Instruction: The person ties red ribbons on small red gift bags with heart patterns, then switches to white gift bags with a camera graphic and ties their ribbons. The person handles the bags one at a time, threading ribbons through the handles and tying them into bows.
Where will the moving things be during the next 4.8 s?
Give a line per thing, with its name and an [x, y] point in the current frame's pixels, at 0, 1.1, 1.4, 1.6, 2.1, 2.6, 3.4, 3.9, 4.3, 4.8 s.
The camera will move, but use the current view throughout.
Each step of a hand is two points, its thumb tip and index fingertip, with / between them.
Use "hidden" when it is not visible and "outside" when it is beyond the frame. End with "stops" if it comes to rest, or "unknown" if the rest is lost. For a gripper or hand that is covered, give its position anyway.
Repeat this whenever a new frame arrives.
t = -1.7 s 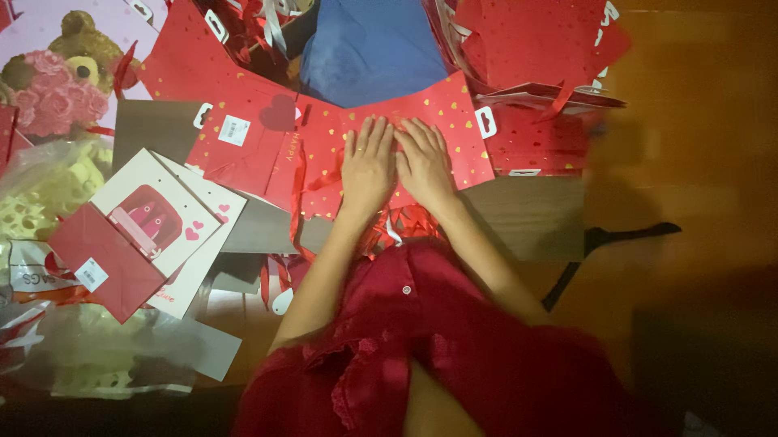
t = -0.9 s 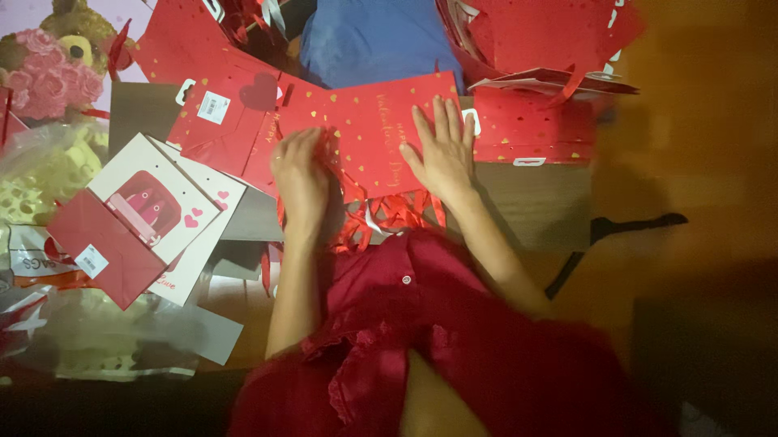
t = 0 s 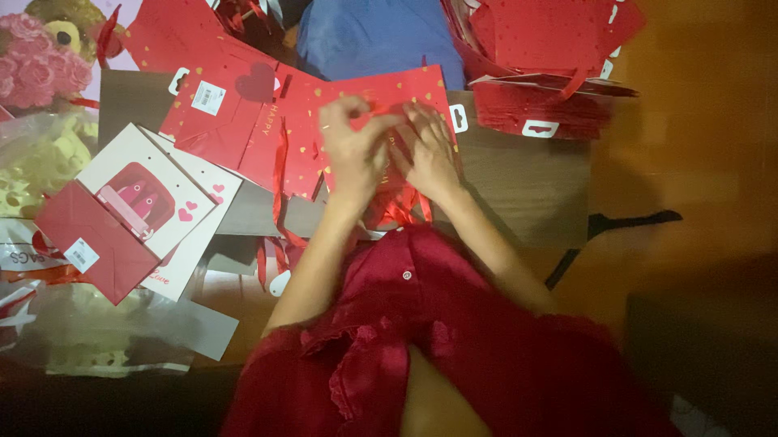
red gift bag with gold hearts: [379, 131] [348, 131] [347, 132] [347, 132] [348, 129] [351, 130] stops
red satin ribbon: [387, 152] [406, 168] [414, 173] [412, 171] [392, 173] [397, 165] [392, 169] [391, 169] [389, 168] [383, 169]
left hand: [383, 129]/[394, 112] [371, 129]/[386, 118] [426, 126]/[425, 111] [425, 124]/[429, 115] [389, 108]/[391, 96] [399, 114]/[397, 111] [399, 113]/[398, 109] [404, 110]/[401, 106] [404, 110]/[400, 104] [398, 112]/[400, 103]
right hand: [399, 150]/[400, 119] [455, 115]/[444, 113] [443, 120]/[437, 120] [431, 124]/[428, 127] [407, 132]/[426, 96] [440, 104]/[442, 85] [415, 115]/[412, 99] [417, 111]/[418, 104] [416, 112]/[418, 99] [420, 111]/[425, 104]

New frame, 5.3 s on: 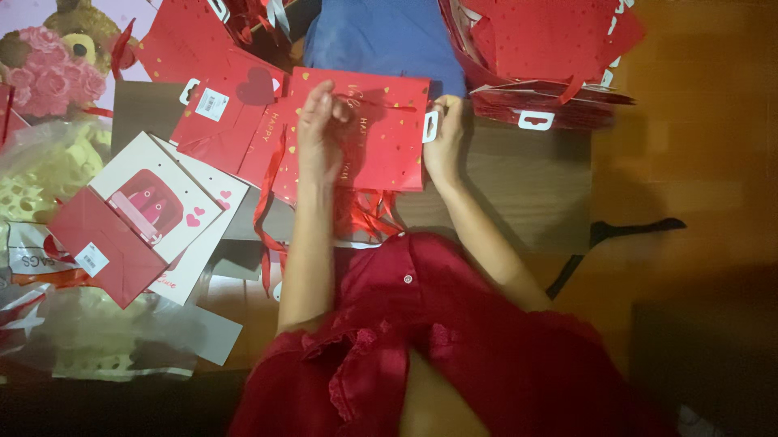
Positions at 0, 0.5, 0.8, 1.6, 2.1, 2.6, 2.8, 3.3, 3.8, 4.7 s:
red satin ribbon: [359, 103] [370, 99] [382, 96] [367, 102] [361, 106] [354, 97] [366, 101] [364, 107] [366, 103] [361, 109]
left hand: [326, 98]/[332, 85] [333, 121]/[338, 83] [374, 111]/[374, 87] [389, 132]/[388, 121] [398, 146]/[399, 134] [397, 141]/[394, 127] [397, 141]/[388, 127] [404, 145]/[402, 131] [409, 142]/[410, 128] [412, 143]/[404, 119]
right hand: [435, 107]/[439, 105] [420, 114]/[428, 103] [422, 120]/[431, 103] [413, 145]/[403, 135] [417, 143]/[406, 133] [417, 139]/[411, 127] [414, 138]/[410, 125] [417, 138]/[414, 126] [420, 139]/[417, 129] [417, 147]/[416, 143]

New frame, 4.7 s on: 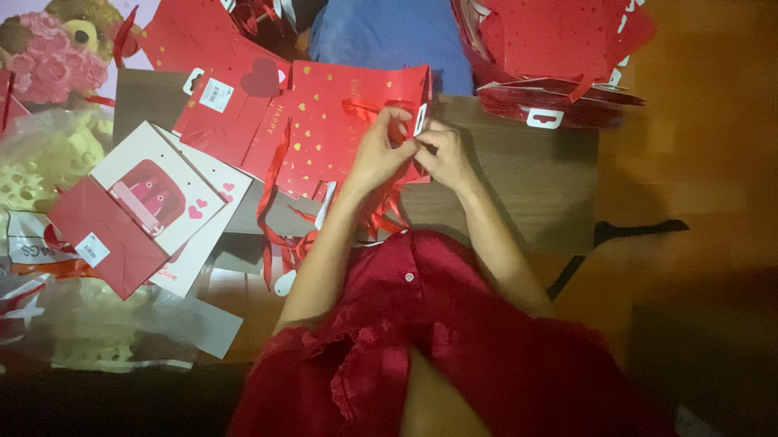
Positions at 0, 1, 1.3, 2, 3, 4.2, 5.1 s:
red gift bag with gold hearts: [361, 123] [362, 121] [396, 79] [362, 118] stops
red satin ribbon: [361, 108] [398, 105] [452, 143] hidden [441, 93] stops
red satin ribbon: hidden hidden hidden hidden [396, 211] [419, 142] [354, 173]
left hand: [411, 143]/[404, 119] [406, 143]/[407, 125] [391, 138]/[386, 126] [406, 152]/[409, 138] [380, 215]/[374, 172] [397, 168]/[398, 169] [294, 97]/[289, 102]
right hand: [416, 147]/[416, 143] [429, 116]/[423, 108] [451, 118]/[451, 107] [437, 137]/[431, 136] [387, 165]/[388, 141] [450, 122]/[435, 126] [455, 124]/[447, 115]

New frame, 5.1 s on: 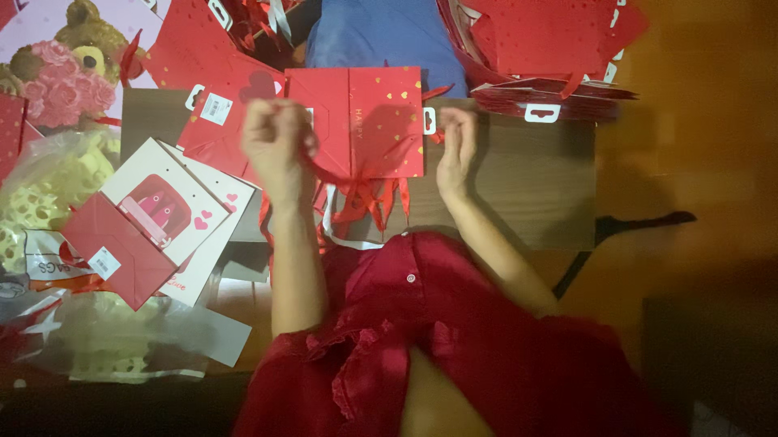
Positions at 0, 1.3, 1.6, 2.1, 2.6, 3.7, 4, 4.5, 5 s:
red gift bag with gold hearts: [354, 123] [350, 124] [350, 125] [349, 128] [348, 133] [346, 143] stops
red satin ribbon: [353, 178] [377, 181] [379, 181] [380, 181] [396, 155] [397, 142] [395, 145] stops
left hand: [291, 106]/[287, 111] [392, 115]/[391, 104] [391, 119]/[391, 110] [392, 113]/[391, 110] [395, 110]/[393, 109] [392, 111]/[386, 111] [395, 113]/[388, 115] [391, 112]/[387, 112] [387, 121]/[384, 112]
right hand: [453, 126]/[444, 118] [419, 131]/[420, 105] [412, 129]/[415, 103] [416, 133]/[416, 110] [417, 136]/[415, 106] [417, 137]/[409, 107] [415, 124]/[407, 95] [407, 118]/[398, 101] [403, 117]/[401, 110]

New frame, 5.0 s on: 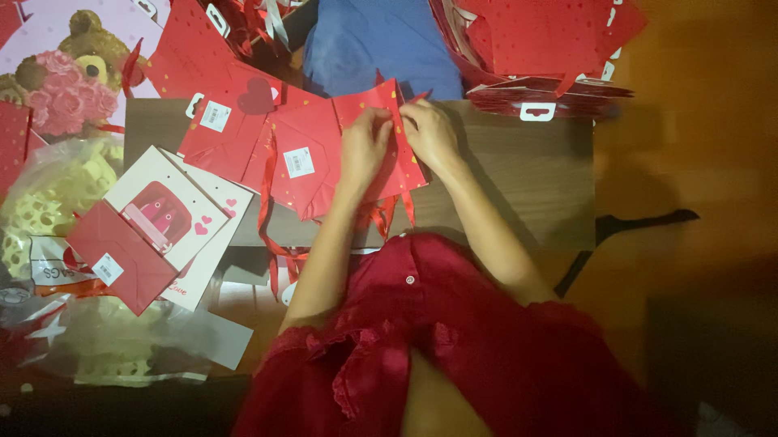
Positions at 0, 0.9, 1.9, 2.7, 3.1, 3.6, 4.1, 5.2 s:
red satin ribbon: [394, 152] [372, 114] [362, 116] [380, 150] [392, 144] stops
left hand: [389, 122]/[386, 114] [356, 109]/[356, 92] [325, 111]/[326, 97] [355, 118]/[356, 97] [372, 131]/[379, 118] [371, 137]/[383, 127] [386, 139]/[388, 126] [383, 138]/[386, 131]

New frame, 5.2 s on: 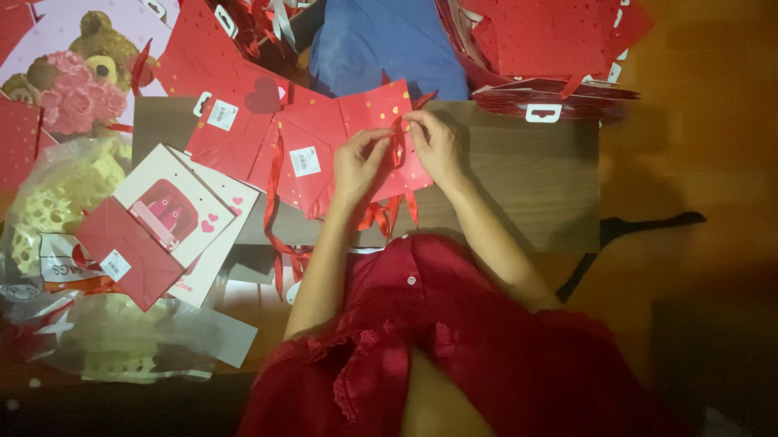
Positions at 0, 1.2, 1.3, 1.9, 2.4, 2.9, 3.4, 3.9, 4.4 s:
left hand: [386, 140]/[389, 133] [388, 143]/[390, 136] [389, 144]/[390, 136] [389, 142]/[390, 135] [388, 141]/[390, 133] [381, 141]/[385, 134] [393, 150]/[395, 138] [407, 158]/[405, 152] [403, 159]/[397, 156]
right hand: [413, 123]/[408, 116] [414, 124]/[409, 117] [414, 124]/[409, 117] [413, 122]/[408, 115] [413, 122]/[408, 115] [423, 135]/[423, 116] [419, 149]/[418, 139] stops

